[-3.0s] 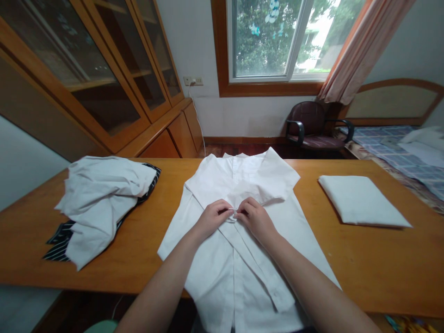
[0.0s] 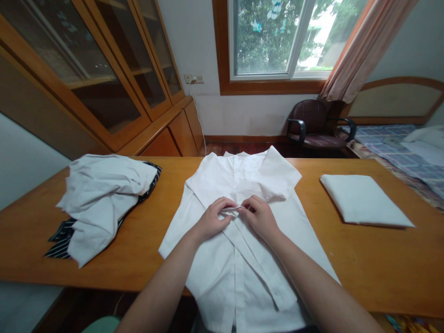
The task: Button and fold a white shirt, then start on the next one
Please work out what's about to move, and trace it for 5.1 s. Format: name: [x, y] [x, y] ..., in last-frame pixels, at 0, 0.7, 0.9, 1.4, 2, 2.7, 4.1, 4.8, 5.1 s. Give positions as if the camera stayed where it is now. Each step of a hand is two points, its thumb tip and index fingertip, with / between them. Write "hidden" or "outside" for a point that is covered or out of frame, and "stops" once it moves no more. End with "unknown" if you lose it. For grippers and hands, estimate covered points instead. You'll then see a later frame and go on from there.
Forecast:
left hand: [230, 217]/[238, 209] [236, 213]/[234, 211] [235, 211]/[233, 211] [233, 211]/[232, 212] stops

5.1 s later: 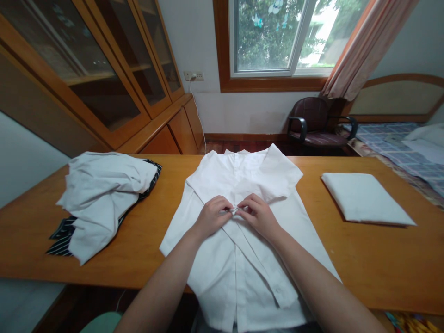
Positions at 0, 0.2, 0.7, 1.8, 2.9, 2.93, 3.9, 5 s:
left hand: [232, 211]/[233, 213] [231, 211]/[232, 214] [232, 211]/[233, 213] [227, 209]/[230, 209] [227, 207]/[232, 208] [228, 208]/[232, 209] [232, 208]/[233, 208] [204, 193]/[218, 199]

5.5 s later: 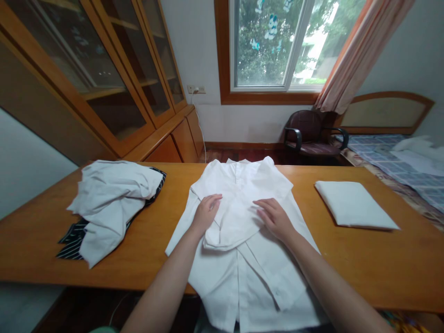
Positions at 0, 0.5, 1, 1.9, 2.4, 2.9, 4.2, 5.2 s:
white button-up shirt: [240, 228] [243, 228] [243, 228] [246, 219] [246, 220] [245, 222] [244, 221] [236, 201]
left hand: [219, 202]/[223, 199] [215, 207]/[218, 202] [194, 228]/[193, 231] [193, 219]/[192, 199] [189, 224]/[192, 202] [180, 239]/[186, 222] [206, 226]/[208, 216] [220, 200]/[221, 195]
right hand: [260, 212]/[254, 203] [274, 204]/[271, 199] [274, 204]/[271, 199] [277, 193]/[275, 187] [276, 193]/[274, 188] [276, 194]/[274, 188] [276, 208]/[274, 198] [257, 210]/[253, 204]

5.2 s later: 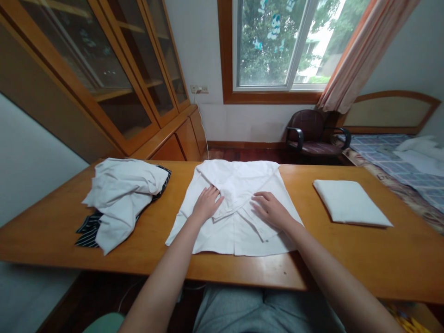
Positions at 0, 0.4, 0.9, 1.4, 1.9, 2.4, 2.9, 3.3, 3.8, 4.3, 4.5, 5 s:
white button-up shirt: [237, 198] [238, 199] [238, 199] [239, 199] [239, 199] [238, 200] [237, 203] stops
left hand: [222, 197]/[222, 192] [221, 234]/[223, 225] [220, 245]/[224, 245] [229, 250]/[236, 246] [207, 229]/[214, 224] [182, 221]/[175, 207] [192, 212]/[193, 210] [206, 182]/[202, 175] [213, 200]/[214, 192] [208, 213]/[211, 202] [206, 223]/[212, 214] [227, 256]/[233, 242]
right hand: [257, 206]/[253, 200] [259, 215]/[254, 209] [243, 261]/[245, 251] [252, 238]/[254, 243] [244, 255]/[249, 257] [266, 213]/[263, 202] [267, 217]/[265, 205] [268, 218]/[265, 206] [269, 221]/[266, 207] [271, 225]/[270, 211] stops

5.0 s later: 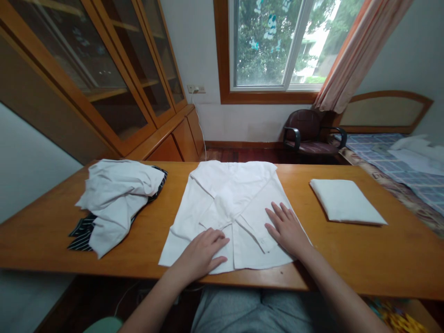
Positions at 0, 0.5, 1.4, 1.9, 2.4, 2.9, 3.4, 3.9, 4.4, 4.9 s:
white button-up shirt: [234, 207] [234, 207] [235, 204] [236, 192] [236, 192] [235, 192] [236, 193] [237, 193] [238, 195] [238, 196]
left hand: [224, 257]/[230, 243] [230, 244]/[233, 239] [227, 247]/[227, 249] [202, 234]/[209, 229] [220, 234]/[223, 233] [224, 235]/[222, 236] [192, 230]/[204, 218] [174, 229]/[176, 221] [173, 235]/[183, 222] [172, 239]/[188, 225]
right hand: [268, 225]/[267, 211] [268, 224]/[267, 211] [267, 221]/[266, 208] [266, 209]/[267, 198] [258, 217]/[254, 210] [235, 241]/[236, 237] [243, 232]/[243, 233] [242, 235]/[245, 235] [247, 236]/[252, 241] [249, 241]/[249, 242]

